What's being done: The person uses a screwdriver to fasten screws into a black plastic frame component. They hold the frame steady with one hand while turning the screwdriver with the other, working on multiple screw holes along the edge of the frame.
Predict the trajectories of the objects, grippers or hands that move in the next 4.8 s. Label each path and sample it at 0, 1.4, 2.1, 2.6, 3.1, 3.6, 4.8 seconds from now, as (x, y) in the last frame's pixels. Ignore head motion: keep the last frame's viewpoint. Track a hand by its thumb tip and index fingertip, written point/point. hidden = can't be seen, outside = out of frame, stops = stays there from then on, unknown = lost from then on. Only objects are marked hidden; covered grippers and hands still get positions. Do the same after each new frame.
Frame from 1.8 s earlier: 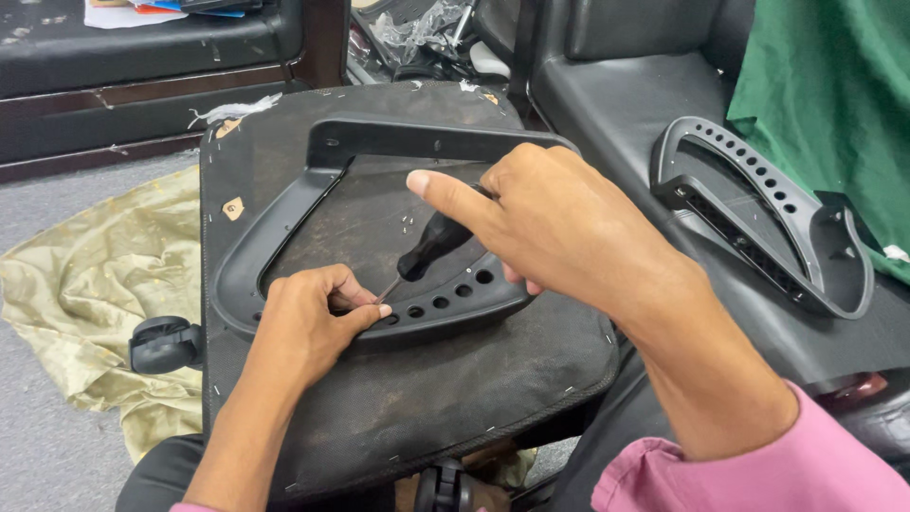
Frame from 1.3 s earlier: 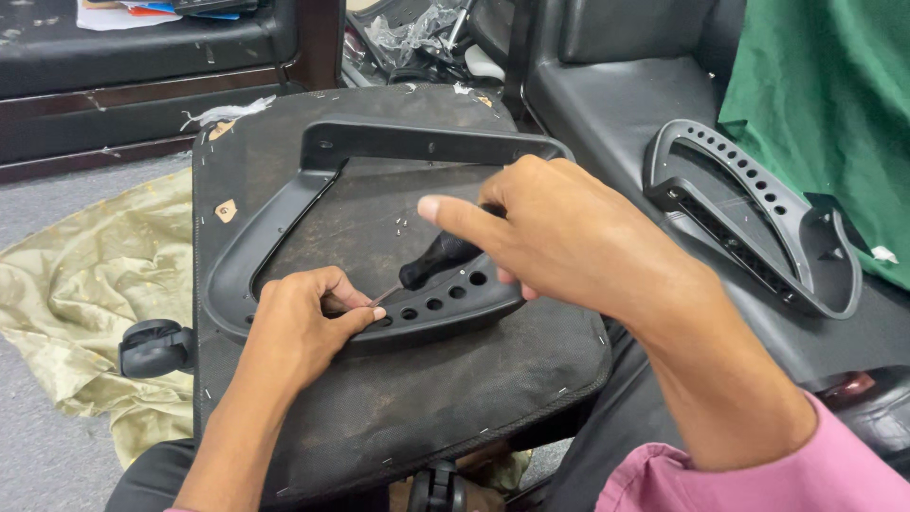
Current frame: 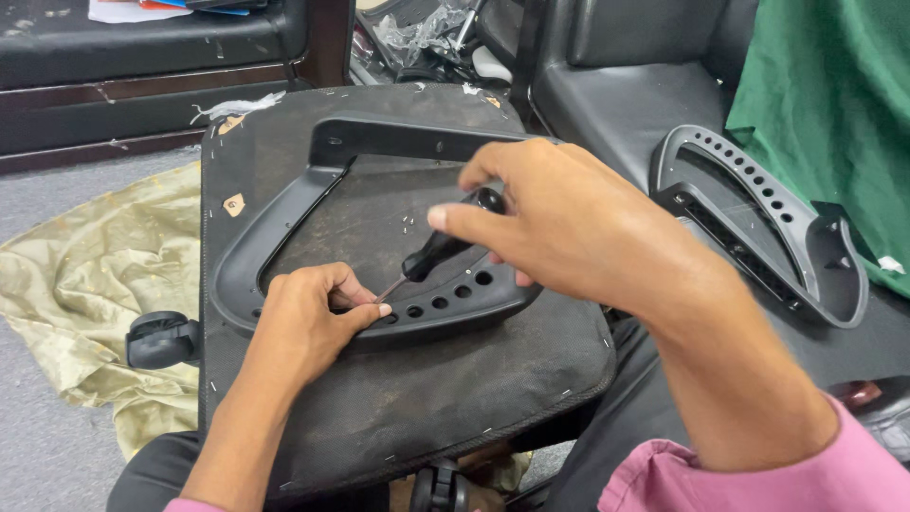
right hand: (441, 221)/(477, 210) (428, 228)/(440, 202) (428, 229)/(457, 182) (425, 229)/(449, 207) (443, 229)/(471, 226) (444, 201)/(516, 236) (442, 231)/(485, 236)

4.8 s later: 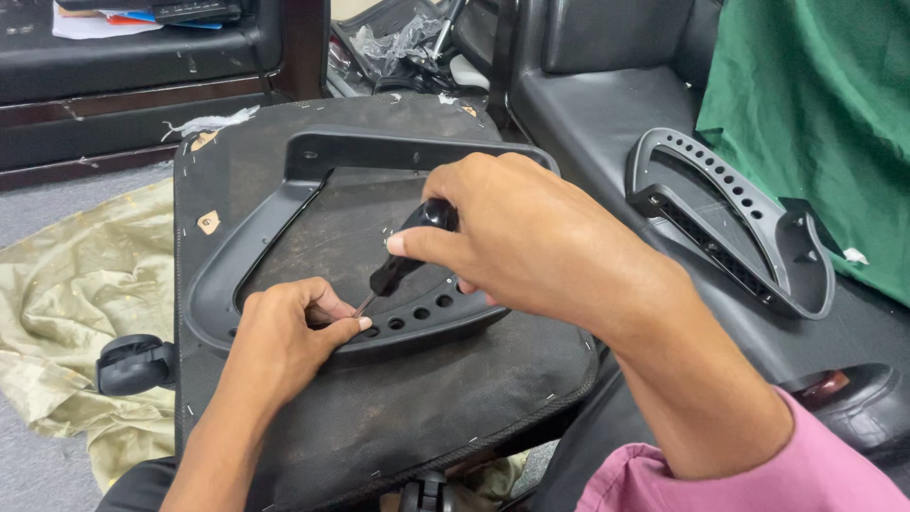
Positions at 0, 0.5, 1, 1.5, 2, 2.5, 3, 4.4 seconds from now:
right hand: (417, 245)/(462, 248) (398, 202)/(479, 251) (423, 235)/(466, 245) (416, 244)/(418, 197) (410, 244)/(431, 217) (369, 206)/(437, 213) (388, 240)/(429, 218) (394, 212)/(480, 242)

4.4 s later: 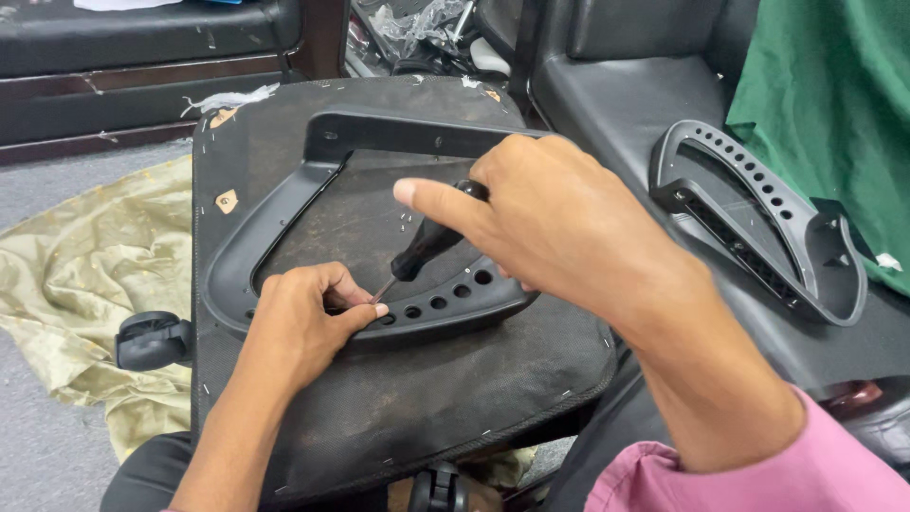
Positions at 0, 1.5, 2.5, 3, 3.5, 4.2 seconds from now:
black-handled screwdriver: (425, 243) (419, 244) (425, 243) (421, 236) (478, 222) (478, 232)
black plastic armrest frame with holes: (425, 309) (425, 309) (426, 310) (425, 309) (401, 315) (415, 312)
left hand: (376, 310)/(360, 306) (380, 308)/(357, 304) (378, 310)/(358, 307) (379, 308)/(359, 308) (350, 279)/(330, 287) (385, 306)/(380, 297)
right hand: (417, 195)/(503, 229) (412, 226)/(450, 229) (433, 223)/(502, 237) (406, 233)/(433, 207) (469, 168)/(505, 193) (478, 194)/(507, 211)

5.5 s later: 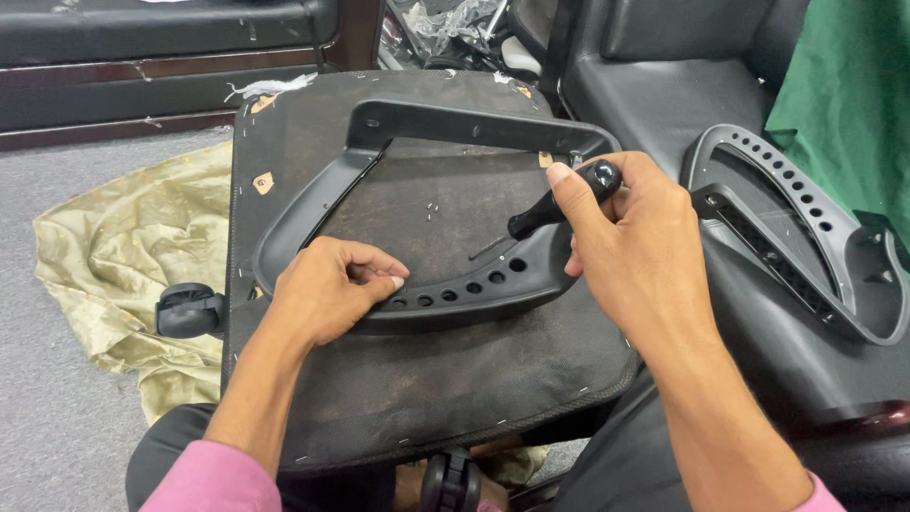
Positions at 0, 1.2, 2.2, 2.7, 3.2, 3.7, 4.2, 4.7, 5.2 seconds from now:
black-handled screwdriver: (546, 209) (524, 213) stops
right hand: (551, 170)/(571, 196) (515, 185)/(541, 203) (521, 185)/(545, 205) (523, 186)/(547, 201) (519, 184)/(543, 203) (520, 185)/(543, 205) (521, 186)/(541, 203) (522, 186)/(543, 199) (524, 185)/(544, 196)

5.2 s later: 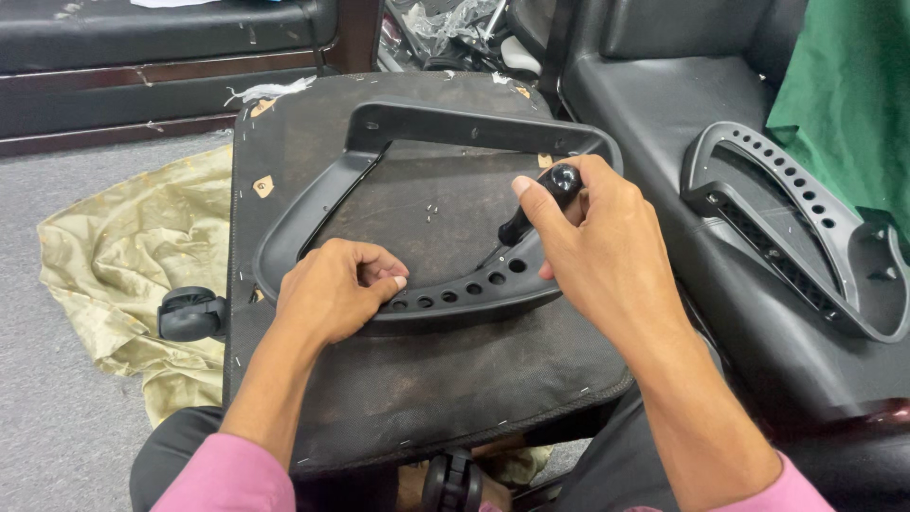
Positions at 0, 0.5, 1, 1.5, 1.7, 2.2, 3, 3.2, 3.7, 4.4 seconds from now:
black-handled screwdriver: (526, 213) (527, 210) (552, 171) (571, 189) (569, 204) (541, 250) (544, 257) stops
black plastic armrest frame with holes: (437, 300) (436, 297) (463, 260) (462, 254) (462, 254) (462, 254) (462, 254) (472, 262) (467, 189) (461, 233)
left hand: (400, 285)/(399, 278) (411, 253)/(390, 267) (413, 169)/(391, 196) (342, 273)/(330, 261) (321, 288)/(325, 278) (393, 307)/(367, 264) (386, 249)/(357, 242) (389, 211)/(383, 249) (354, 143)/(363, 199) (417, 259)/(386, 280)
right hand: (522, 185)/(543, 197) (521, 183)/(545, 191) (577, 126)/(588, 147) (601, 139)/(609, 163) (610, 147)/(611, 174) (545, 219)/(560, 226) (551, 241)/(557, 236) (545, 242)/(552, 245) (551, 230)/(557, 243) (548, 231)/(553, 232)

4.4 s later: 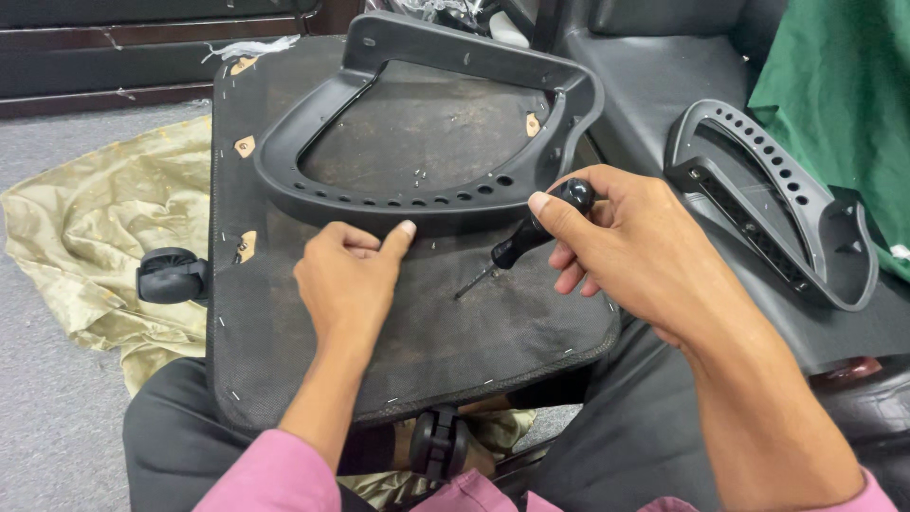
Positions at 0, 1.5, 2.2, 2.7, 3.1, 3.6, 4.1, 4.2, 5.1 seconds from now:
black-handled screwdriver: (529, 233) (521, 233) (522, 232) (541, 117) (513, 153) (498, 180) stops
black plastic armrest frame with holes: (452, 199) (456, 201) (456, 201) (457, 208) (437, 231) (447, 250) stops
small metal screw: (432, 245) hidden hidden hidden hidden hidden hidden (412, 214) hidden
left hand: (404, 235)/(373, 256) (439, 248)/(427, 253) (432, 253)/(421, 254) (373, 167)/(374, 160) (389, 212)/(387, 205) (413, 233)/(418, 217) (405, 226)/(409, 211) (410, 223)/(404, 206) (413, 222)/(411, 212)
right hand: (539, 202)/(544, 206) (508, 226)/(535, 233) (517, 226)/(537, 219) (551, 110)/(577, 96) (503, 133)/(529, 129) (485, 169)/(514, 162) stops

